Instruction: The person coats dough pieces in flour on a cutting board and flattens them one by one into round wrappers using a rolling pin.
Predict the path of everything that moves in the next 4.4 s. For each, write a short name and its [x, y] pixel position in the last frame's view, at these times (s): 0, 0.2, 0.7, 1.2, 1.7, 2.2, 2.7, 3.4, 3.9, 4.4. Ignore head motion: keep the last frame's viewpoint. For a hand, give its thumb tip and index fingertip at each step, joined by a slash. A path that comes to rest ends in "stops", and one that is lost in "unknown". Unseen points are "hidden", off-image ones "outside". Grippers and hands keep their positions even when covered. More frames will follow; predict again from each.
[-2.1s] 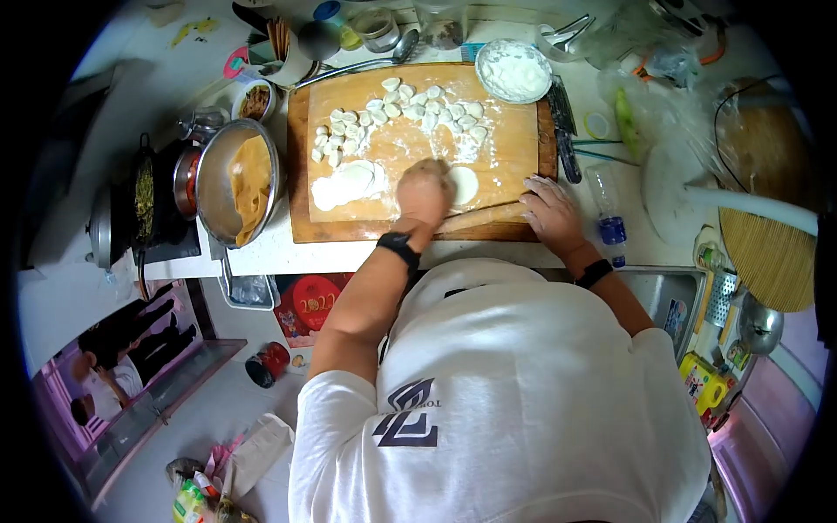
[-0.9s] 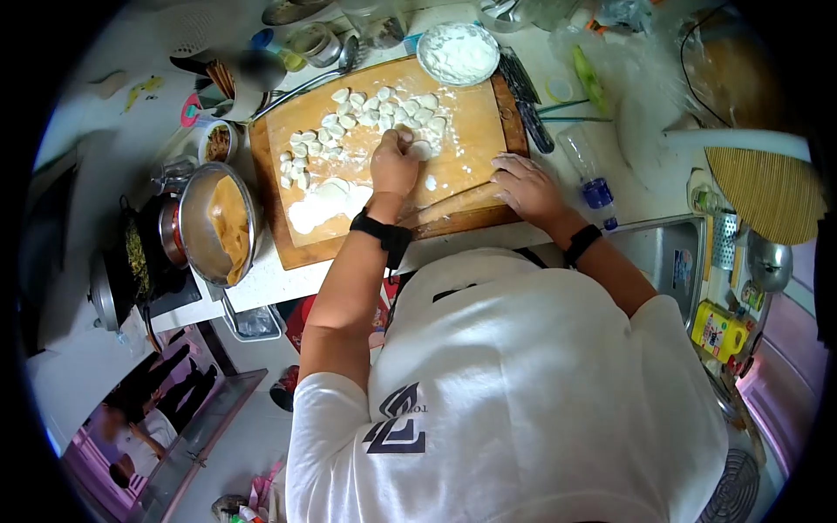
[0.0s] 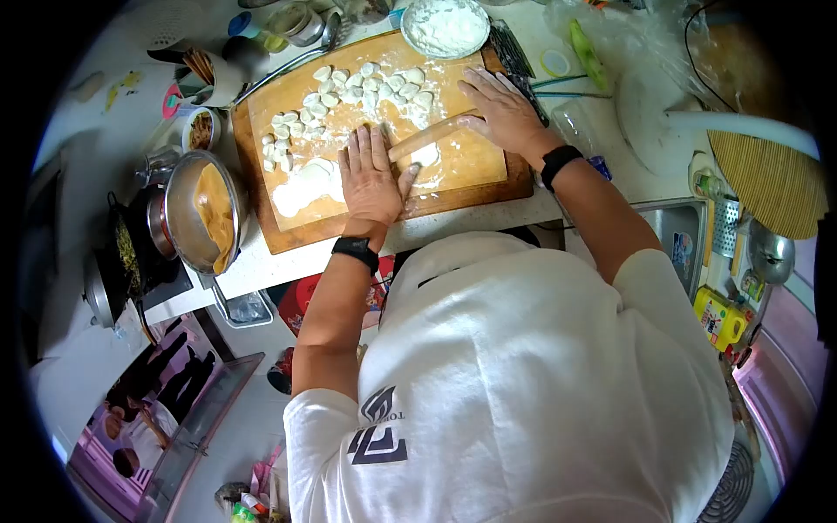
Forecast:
wooden rolling pin: [426, 136] [443, 153] [410, 129] [423, 120] [435, 116] [433, 143] [422, 142] [418, 137] [415, 137] [428, 148]
round dough wrapper: [340, 186] [340, 186] [343, 186] [344, 186] [317, 177] stops
left hand: [414, 166]/[374, 128] [429, 207]/[394, 158] [350, 199]/[332, 195] [325, 190]/[322, 190] [433, 161]/[434, 146] [417, 192]/[404, 162] [409, 199]/[373, 157] [403, 183]/[367, 141] [400, 178]/[362, 138] [410, 197]/[370, 155]
right hand: [463, 123]/[461, 87] [472, 145]/[469, 105] [473, 131]/[471, 114] [500, 133]/[499, 114] [506, 139]/[509, 120] [495, 145]/[491, 129] [452, 132]/[452, 88] [450, 119]/[456, 77] [451, 121]/[456, 77] [466, 140]/[468, 95]

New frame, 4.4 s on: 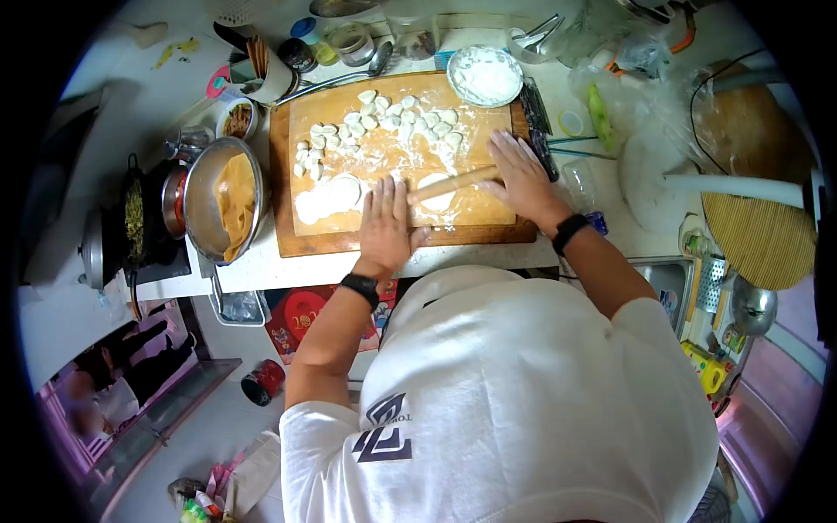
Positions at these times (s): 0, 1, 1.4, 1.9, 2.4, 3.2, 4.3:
wooden rolling pin: [450, 184] [460, 203] [452, 222] [449, 228] [444, 228] [469, 233] [458, 201]
white dough piece: [437, 191] [437, 191] [426, 196] hidden hidden [367, 193] [367, 193]
left hand: [425, 226]/[397, 181] [430, 236]/[417, 203] [406, 191]/[402, 189] [369, 176]/[362, 150] [396, 180]/[381, 150] [448, 217]/[446, 186] [440, 250]/[415, 199]
right hand: [484, 183]/[493, 142] [500, 201]/[502, 175] [500, 213]/[497, 196] [500, 218]/[498, 201] [499, 217]/[496, 203] [504, 228]/[502, 214] [487, 196]/[493, 156]

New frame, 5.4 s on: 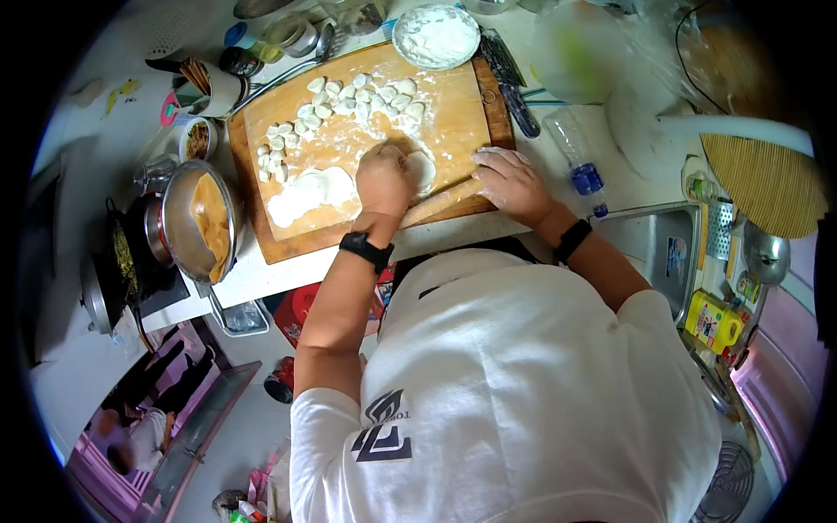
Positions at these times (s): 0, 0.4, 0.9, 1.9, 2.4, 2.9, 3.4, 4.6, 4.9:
wooden rolling pin: [445, 199] [456, 205] [418, 155] [441, 170] [440, 206] [441, 191] [428, 190] [410, 215] [417, 213]
clear plastic bottle with blue label: [574, 154] [574, 154] [574, 154] [574, 154] [574, 154] [572, 149] [451, 126] hidden hidden
white dough piece: [418, 171] [424, 172] [421, 168] [421, 168] [377, 161] [346, 151] stops
left hand: [404, 165]/[397, 161] [425, 191]/[423, 176] [407, 179]/[364, 143] [429, 214]/[392, 172] [369, 162]/[354, 159] [428, 206]/[422, 190] [417, 205]/[415, 183] [308, 170]/[279, 165] [365, 152]/[341, 126]
right hand: [483, 190]/[477, 176] [490, 195]/[488, 183] [454, 131]/[456, 95] [475, 160]/[474, 131] [493, 195]/[492, 182] [566, 177]/[588, 144] [444, 149]/[449, 103] [485, 206]/[482, 188] [482, 206]/[482, 192]

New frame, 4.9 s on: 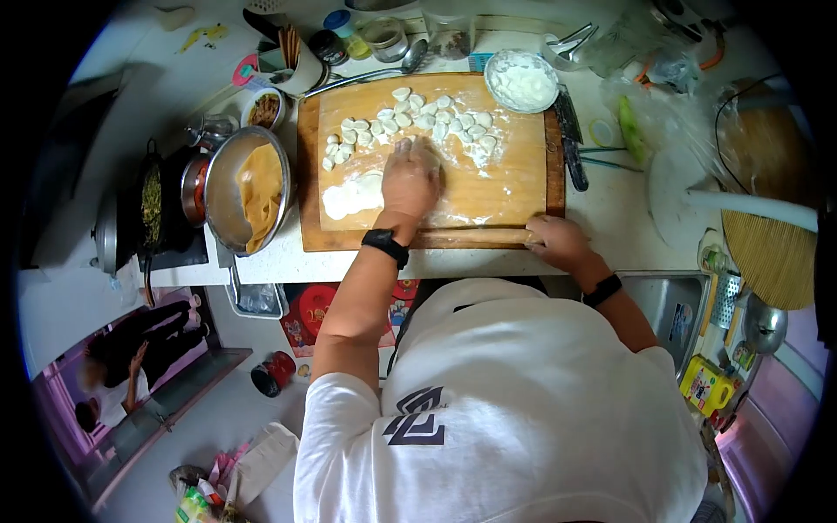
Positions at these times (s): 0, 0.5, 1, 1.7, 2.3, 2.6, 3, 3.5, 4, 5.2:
wooden rolling pin: [468, 237] [469, 237] [476, 237] [492, 241] [492, 198] [497, 202] [503, 218] [496, 216] [496, 211] [501, 237]
left hand: [435, 169]/[418, 138] [465, 180]/[448, 146] [465, 171]/[468, 154] [506, 200]/[488, 160] [477, 227]/[458, 183] [483, 241]/[464, 191] [472, 195]/[465, 197] [470, 232]/[460, 200] [478, 258]/[466, 206] [487, 200]/[487, 190]
right hand: [528, 243]/[530, 230] [532, 242]/[535, 235] [529, 243]/[533, 234] [532, 245]/[533, 234] [512, 205]/[519, 185] [519, 202]/[523, 173] [528, 215]/[527, 208] [525, 218]/[525, 201] [521, 214]/[524, 178] [535, 228]/[532, 218]

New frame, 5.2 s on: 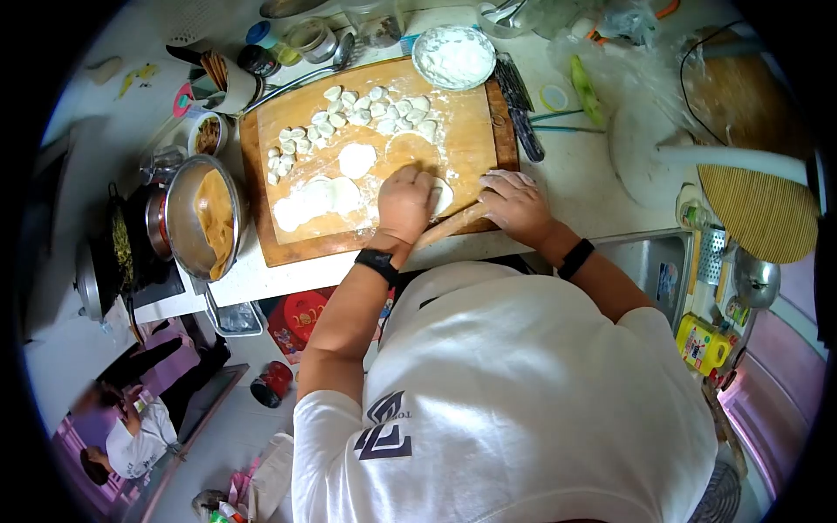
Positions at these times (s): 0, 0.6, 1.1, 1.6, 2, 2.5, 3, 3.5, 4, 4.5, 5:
wooden rolling pin: [454, 224] [441, 184] [447, 190] [451, 195] [446, 218] [438, 225] [439, 227] [449, 220] [423, 166] [434, 176] [439, 191]
white dough piece: [439, 196] [432, 191] [432, 191] [432, 191] [424, 187] [358, 158] stops
left hand: [433, 187]/[432, 177] [422, 217]/[396, 174] [427, 238]/[404, 190] [433, 235]/[410, 198] [409, 179]/[402, 177] [415, 156]/[398, 118] [410, 161]/[408, 138] [433, 199]/[423, 166] [408, 198]/[373, 159] [418, 224]/[386, 180] [423, 251]/[395, 201]
right hand: [489, 209]/[484, 199] [467, 182]/[473, 138] [476, 195]/[479, 152] [489, 195]/[485, 171] [487, 211]/[483, 197] [478, 219]/[475, 203] [481, 213]/[480, 205] [483, 207]/[480, 201] [455, 156]/[451, 121] [463, 175]/[461, 130] [471, 189]/[466, 147]

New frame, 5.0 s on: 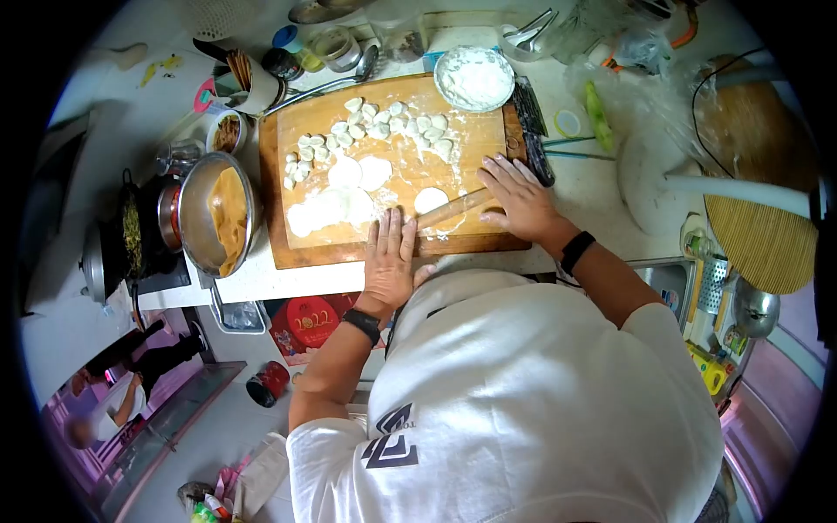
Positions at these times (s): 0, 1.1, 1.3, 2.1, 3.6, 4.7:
wooden rolling pin: [451, 209] [436, 187] [450, 207] [455, 209] [459, 234] [457, 209]
left hand: [431, 267]/[408, 217] [420, 219]/[387, 177] [431, 266]/[407, 214] [434, 253]/[408, 216] [454, 170]/[457, 151] [444, 256]/[415, 209]
right hand: [482, 209]/[480, 168] [469, 176]/[476, 134] [479, 208]/[478, 165] [499, 206]/[494, 188] [493, 229]/[490, 218] [477, 200]/[476, 160]

